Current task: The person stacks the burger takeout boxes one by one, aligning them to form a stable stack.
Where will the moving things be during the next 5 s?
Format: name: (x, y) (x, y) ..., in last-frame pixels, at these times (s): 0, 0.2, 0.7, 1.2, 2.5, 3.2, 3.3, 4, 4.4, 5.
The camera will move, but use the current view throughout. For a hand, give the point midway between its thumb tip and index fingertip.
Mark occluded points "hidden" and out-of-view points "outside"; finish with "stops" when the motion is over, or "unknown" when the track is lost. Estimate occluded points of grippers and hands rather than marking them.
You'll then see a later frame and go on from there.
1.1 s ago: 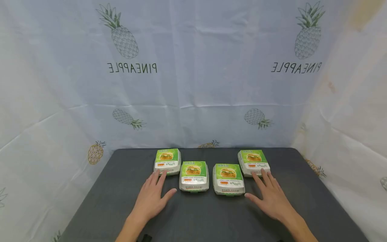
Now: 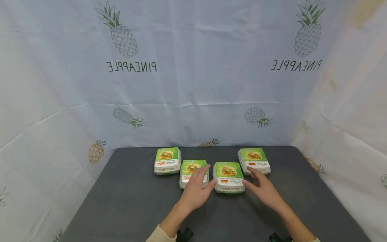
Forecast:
green and white burger box: (229, 177) (229, 177) (229, 177) (230, 177) (230, 178) (224, 185) (223, 186) (218, 198) (217, 204) (216, 206)
left hand: (213, 174) (217, 174) (225, 177) (224, 177) (222, 176) (214, 182) (213, 182) (208, 194) (207, 200) (205, 201)
right hand: (247, 175) (246, 176) (243, 177) (240, 177) (242, 175) (236, 179) (235, 180) (230, 191) (228, 196) (227, 199)

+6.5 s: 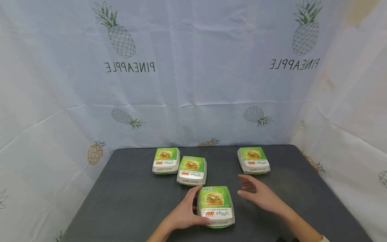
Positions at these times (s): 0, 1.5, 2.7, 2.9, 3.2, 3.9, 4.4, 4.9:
right hand: (240, 185) (263, 158) (261, 160) (261, 160) (260, 161) stops

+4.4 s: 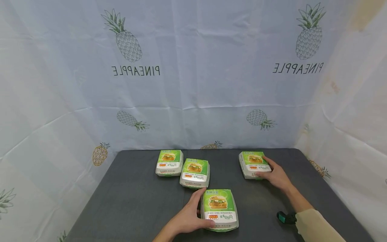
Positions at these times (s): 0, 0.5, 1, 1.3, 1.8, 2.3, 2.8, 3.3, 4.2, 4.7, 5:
green and white burger box: (255, 165) (255, 165) (253, 167) (250, 168) (245, 174) (239, 182) (235, 190) (232, 193) (224, 194) (221, 196) (220, 197)
left hand: (210, 206) (210, 205) (210, 205) (210, 205) (210, 205) (210, 204) (210, 204) (210, 204) (208, 196) stops
right hand: (261, 165) (262, 166) (261, 167) (260, 169) (255, 175) (249, 185) (245, 191) (243, 191) (239, 194) (235, 196) (235, 198)

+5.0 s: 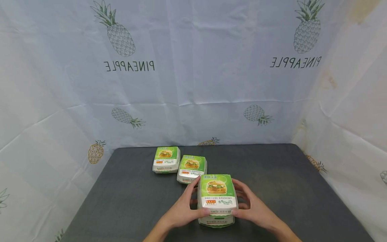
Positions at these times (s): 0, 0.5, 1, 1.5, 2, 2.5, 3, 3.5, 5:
green and white burger box: (192, 169) (192, 169) (192, 169) (192, 169) (192, 169) (193, 169) (195, 170) (196, 169) (191, 153)
left hand: (204, 192) (204, 193) (203, 193) (193, 187) (184, 175) (187, 174) (192, 175) (193, 171) (188, 154)

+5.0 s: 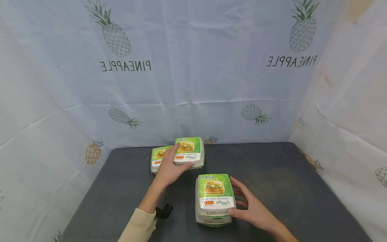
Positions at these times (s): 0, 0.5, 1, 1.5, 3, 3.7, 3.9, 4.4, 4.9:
green and white burger box: (189, 153) (190, 151) (196, 155) (201, 163) (211, 174) (216, 176) stops
left hand: (185, 154) (186, 153) (192, 158) (197, 165) (207, 176) (203, 178) (203, 180) (202, 184) (200, 181)
right hand: (231, 192) (230, 192) (230, 191) (230, 192) (228, 180) (233, 176) (233, 178) unknown

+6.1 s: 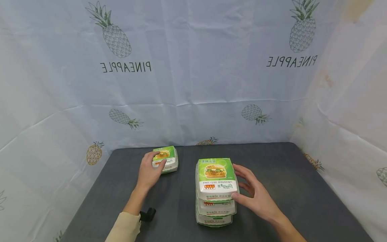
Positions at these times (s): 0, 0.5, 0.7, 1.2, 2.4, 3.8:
green and white burger box: (165, 159) (165, 159) (165, 159) (165, 159) (169, 154) (179, 145)
left hand: (162, 158) (160, 158) (160, 160) (160, 160) (164, 155) (171, 148)

